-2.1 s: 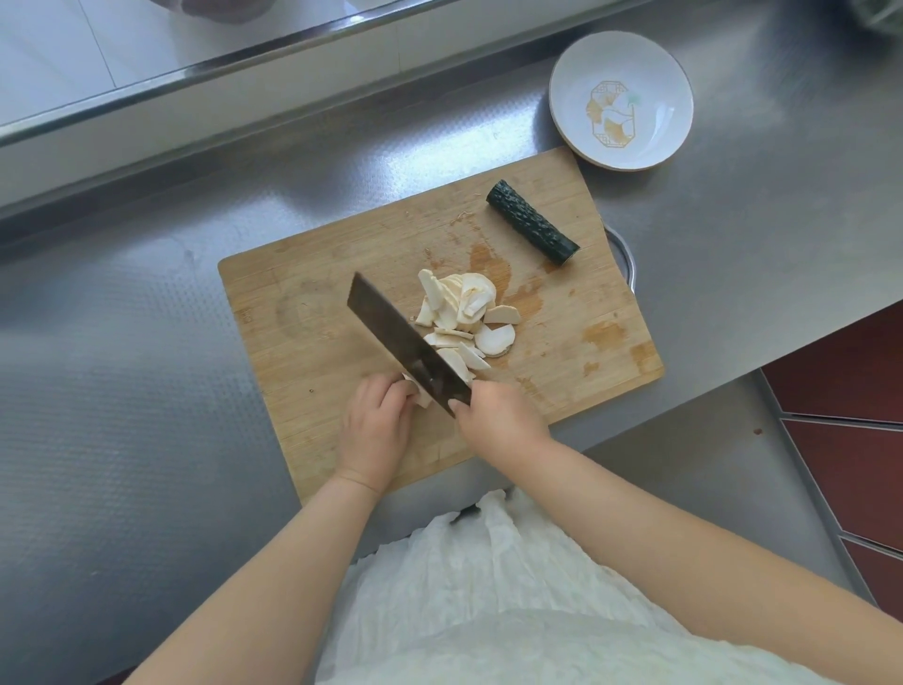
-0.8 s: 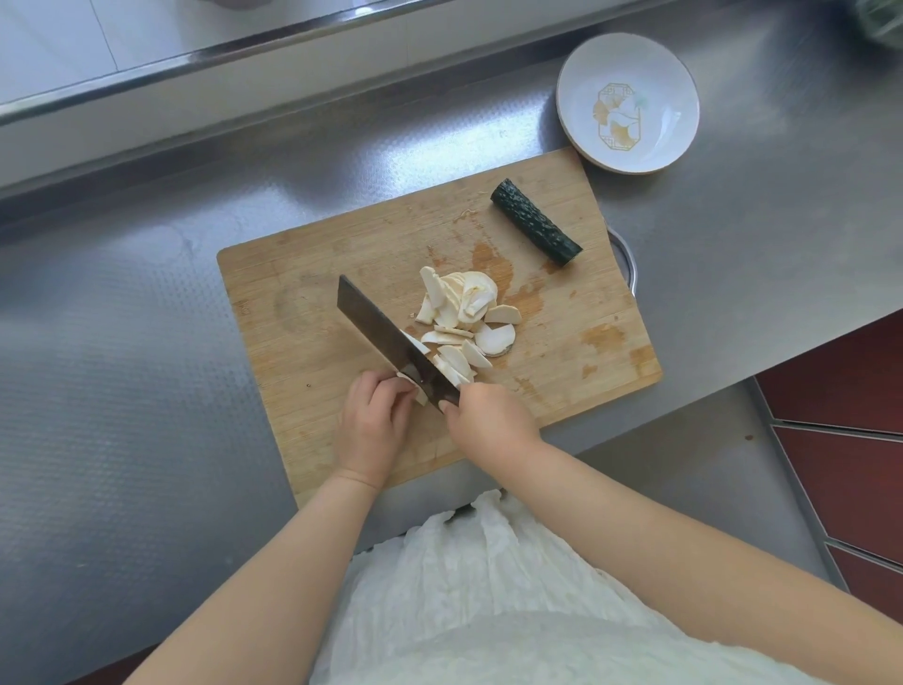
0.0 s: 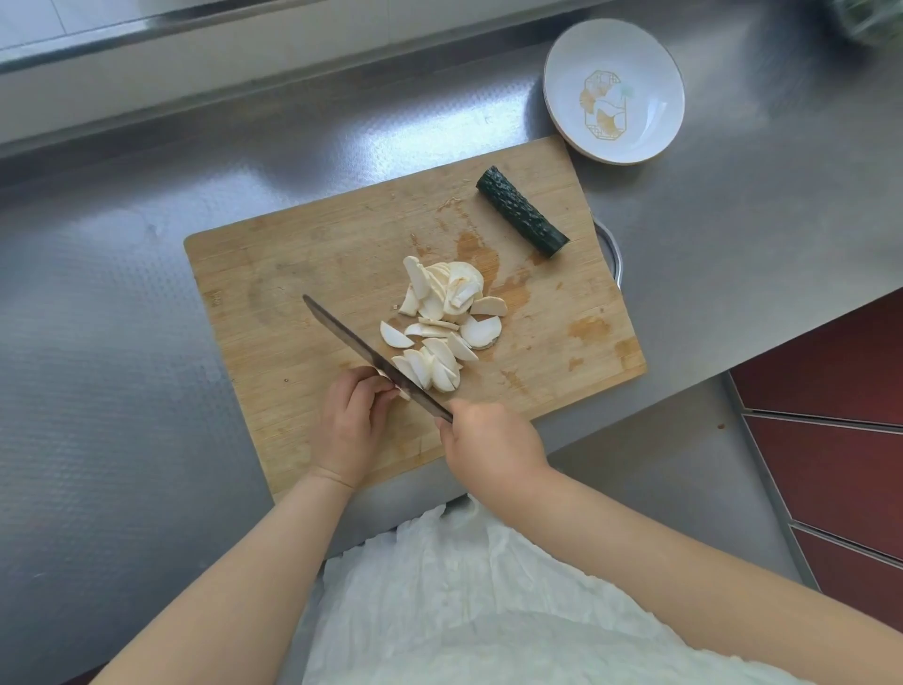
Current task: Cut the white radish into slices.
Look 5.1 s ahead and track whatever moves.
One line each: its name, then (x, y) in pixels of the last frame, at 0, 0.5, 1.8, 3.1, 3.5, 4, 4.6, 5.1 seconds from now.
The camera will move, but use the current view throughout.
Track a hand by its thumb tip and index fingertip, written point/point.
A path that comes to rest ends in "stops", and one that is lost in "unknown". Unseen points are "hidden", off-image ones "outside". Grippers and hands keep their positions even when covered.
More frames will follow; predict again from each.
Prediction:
cleaver with wooden handle: (388, 367) (371, 357) (383, 356) (438, 304) (456, 355) (476, 361) (494, 380) (495, 380)
left hand: (388, 381)/(382, 380) (388, 379)/(385, 377) (385, 381)/(384, 383) (390, 367)/(383, 345) (406, 287)/(396, 262) (476, 329)/(472, 323) (471, 338)/(476, 325) (437, 325)/(447, 315)
right hand: (445, 411)/(450, 420) (436, 410)/(436, 418) (431, 401)/(442, 416) (478, 352)/(491, 355) (517, 383)/(531, 360) (537, 380)/(536, 347) (562, 391)/(557, 354) (570, 393)/(569, 357)

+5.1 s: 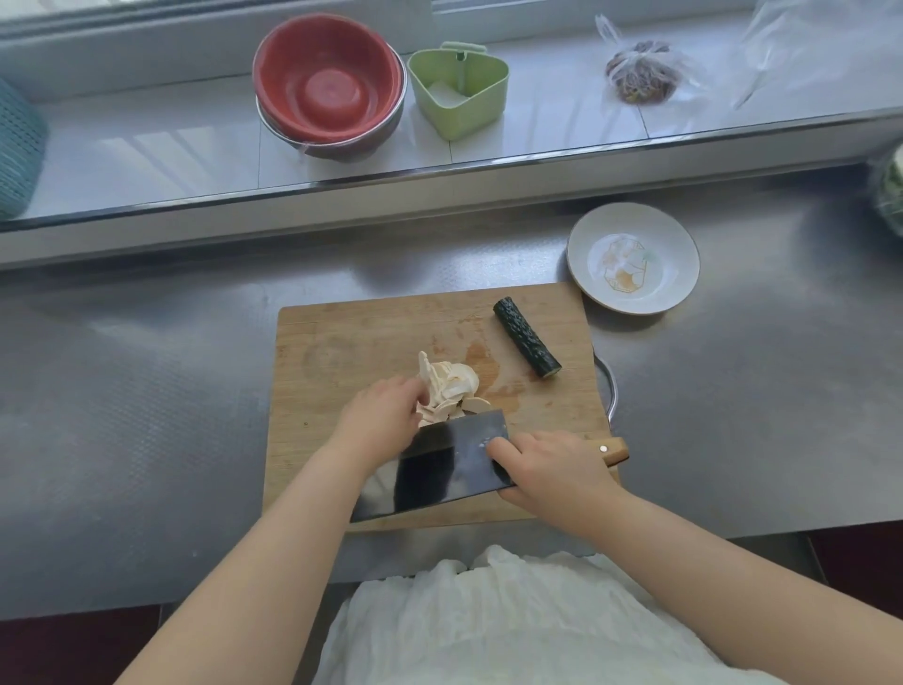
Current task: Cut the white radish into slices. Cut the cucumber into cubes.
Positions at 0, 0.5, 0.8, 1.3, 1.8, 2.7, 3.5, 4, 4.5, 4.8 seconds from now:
cleaver with wooden handle: (444, 463) (514, 421) (525, 440) (452, 459) (414, 434) (378, 424) (379, 419) (361, 426) stops
dark green cucumber piece: (526, 338) (525, 339) (526, 345) (461, 282) (334, 372) (383, 440) stops
left hand: (417, 407)/(427, 400) (504, 324)/(526, 301) (520, 345)/(541, 332) (467, 294)/(460, 264) (332, 384)/(325, 355) (357, 435)/(344, 430) (363, 429)/(361, 441) stops
right hand: (511, 496)/(512, 461) (569, 469)/(569, 438) (566, 463)/(560, 431) (501, 480)/(497, 473) (450, 461)/(457, 473) (407, 466)/(408, 480) (399, 464)/(403, 462) (390, 472)/(388, 463) (399, 491)/(393, 476) (398, 491)/(394, 476)

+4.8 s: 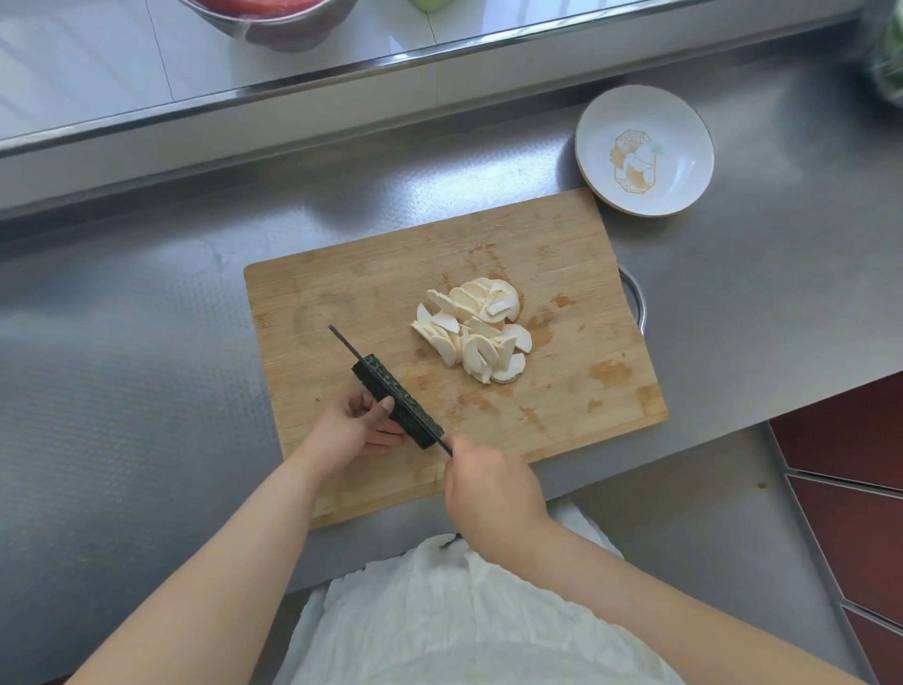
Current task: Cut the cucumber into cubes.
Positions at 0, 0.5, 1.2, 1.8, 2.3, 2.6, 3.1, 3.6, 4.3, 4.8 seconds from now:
cleaver with wooden handle: (399, 397) (399, 397) (398, 376) (411, 387) (403, 387) (395, 385) (393, 386) (385, 400) (406, 418) (403, 416)
dark green cucumber piece: (398, 401) (399, 400) (399, 399) (402, 398) (399, 401) (395, 400) (395, 403) (393, 411) (384, 425) (384, 425)
cucumber strip: hidden hidden hidden hidden hidden hidden hidden hidden (408, 394) (426, 386)
left hand: (392, 400)/(389, 411) (393, 398)/(391, 408) (396, 395)/(385, 410) (395, 393)/(386, 408) (396, 396)/(391, 396) (394, 399)/(388, 402) (390, 400)/(388, 402) (378, 393)/(380, 421) (379, 387)/(390, 433) (377, 386)/(383, 434)
right hand: (462, 455)/(449, 439) (466, 454)/(453, 434) (440, 421)/(448, 427) (457, 440)/(462, 450) (442, 434)/(451, 444) (442, 437)/(443, 435) (440, 435)/(443, 423) (402, 453)/(431, 445) (423, 412)/(411, 384) (457, 404)/(439, 381)

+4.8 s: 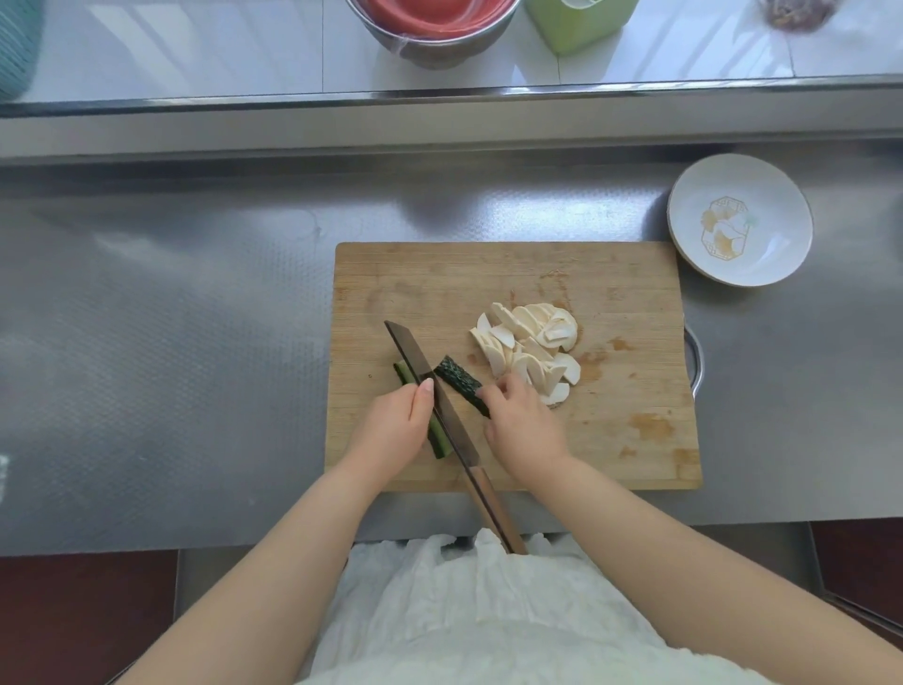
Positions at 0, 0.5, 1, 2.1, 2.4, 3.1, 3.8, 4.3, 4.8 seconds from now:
cleaver with wooden handle: (444, 410) (447, 407) (451, 386) (448, 378) (447, 383) (442, 395) (437, 381) (429, 371) (428, 378)
dark green cucumber piece: (425, 415) (422, 410) (434, 406) (443, 398) stops
left hand: (429, 377)/(422, 422) (443, 373)/(441, 416) (433, 393)/(414, 390) (438, 397)/(437, 401) (436, 397)/(436, 403) stops
right hand: (495, 414)/(483, 389) (462, 494)/(473, 453) (477, 440)/(478, 440) (482, 431)/(474, 431) (488, 451)/(476, 439) (493, 466)/(481, 455) (493, 454)/(483, 454) (486, 442)/(476, 438) (482, 448)/(477, 436)

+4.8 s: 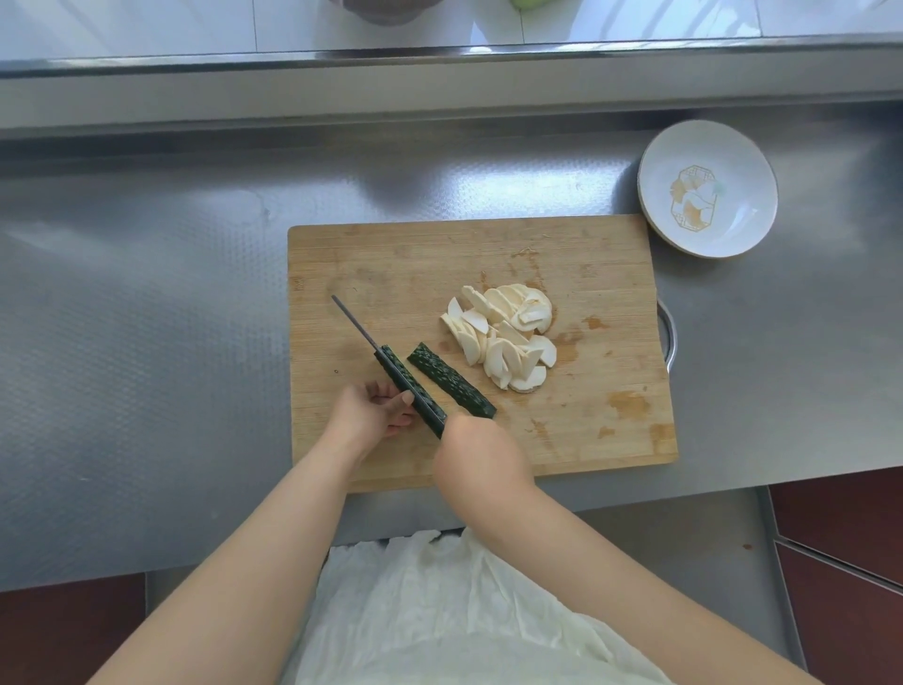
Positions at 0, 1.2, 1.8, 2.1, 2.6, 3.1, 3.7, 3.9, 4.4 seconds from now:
cleaver with wooden handle: (399, 371) (414, 394) (407, 382) (415, 375) (413, 378) (416, 360) (451, 370) (467, 372) (445, 389)
dark green cucumber piece: (412, 391) (412, 396) (412, 395) (415, 395) (409, 400) (399, 406) (372, 381) (376, 393) (381, 403)
cucumber strip: hidden (420, 387) (420, 387) hidden hidden hidden hidden hidden (456, 368)
left hand: (406, 395)/(403, 397) (407, 393)/(404, 394) (407, 393)/(404, 394) (413, 389)/(405, 394) (414, 391)/(403, 395) (400, 404)/(403, 395) (367, 389)/(375, 366) (370, 404)/(377, 380) (356, 275)/(355, 264)
right hand: (460, 442)/(455, 429) (487, 462)/(473, 449) (472, 445)/(468, 431) (471, 437)/(473, 437) (478, 437)/(466, 415) (461, 414)/(460, 401) (475, 421)/(472, 424) (484, 423)/(482, 433) (499, 424)/(493, 382)

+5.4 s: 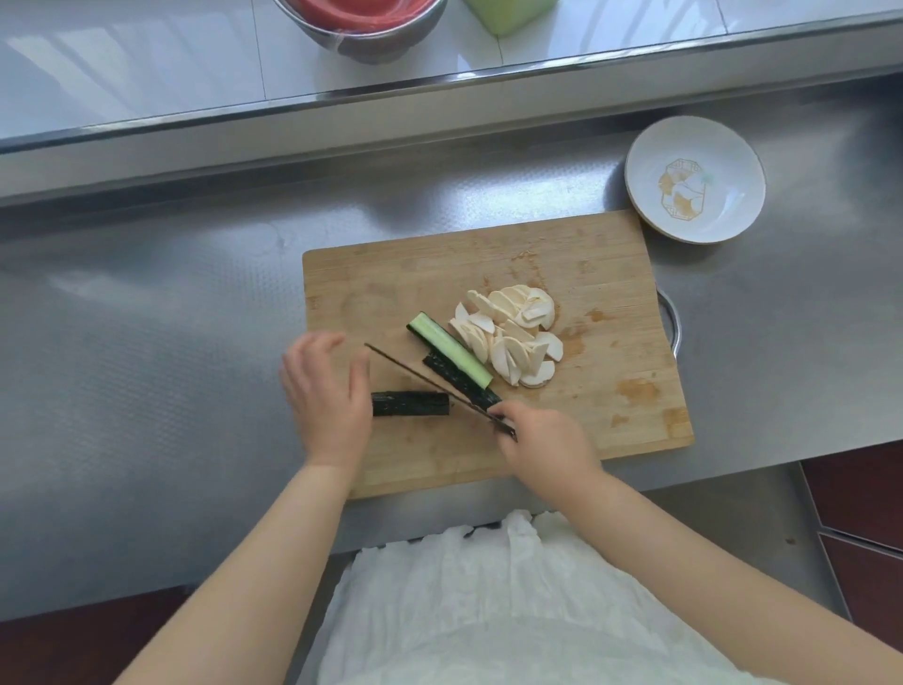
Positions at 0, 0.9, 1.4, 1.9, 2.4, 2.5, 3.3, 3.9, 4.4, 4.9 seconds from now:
cleaver with wooden handle: (444, 391) (434, 399) (410, 413) (413, 408) (406, 405) (406, 403) (410, 402) (419, 420) (424, 411) (416, 400)
dark green cucumber piece: (397, 404) (413, 408) (411, 411) (411, 411) (410, 414) (409, 412) (409, 411) (420, 419) (420, 419) (412, 412)
left hand: (364, 349)/(341, 337) (413, 432)/(407, 420) (416, 426)/(409, 413) (417, 424)/(413, 414) (418, 418)/(411, 415) (418, 417)/(412, 417) (419, 420)/(411, 422) (456, 370)/(429, 388) (454, 303)/(440, 331) (396, 409)/(399, 416)
right hand: (496, 419)/(488, 404) (483, 436)/(477, 434) (471, 444)/(466, 444) (483, 441)/(471, 440) (494, 448)/(476, 447) (492, 445)/(476, 449) (484, 443)/(473, 439) (478, 447)/(472, 424) (470, 434)/(473, 441) (467, 432)/(470, 441)

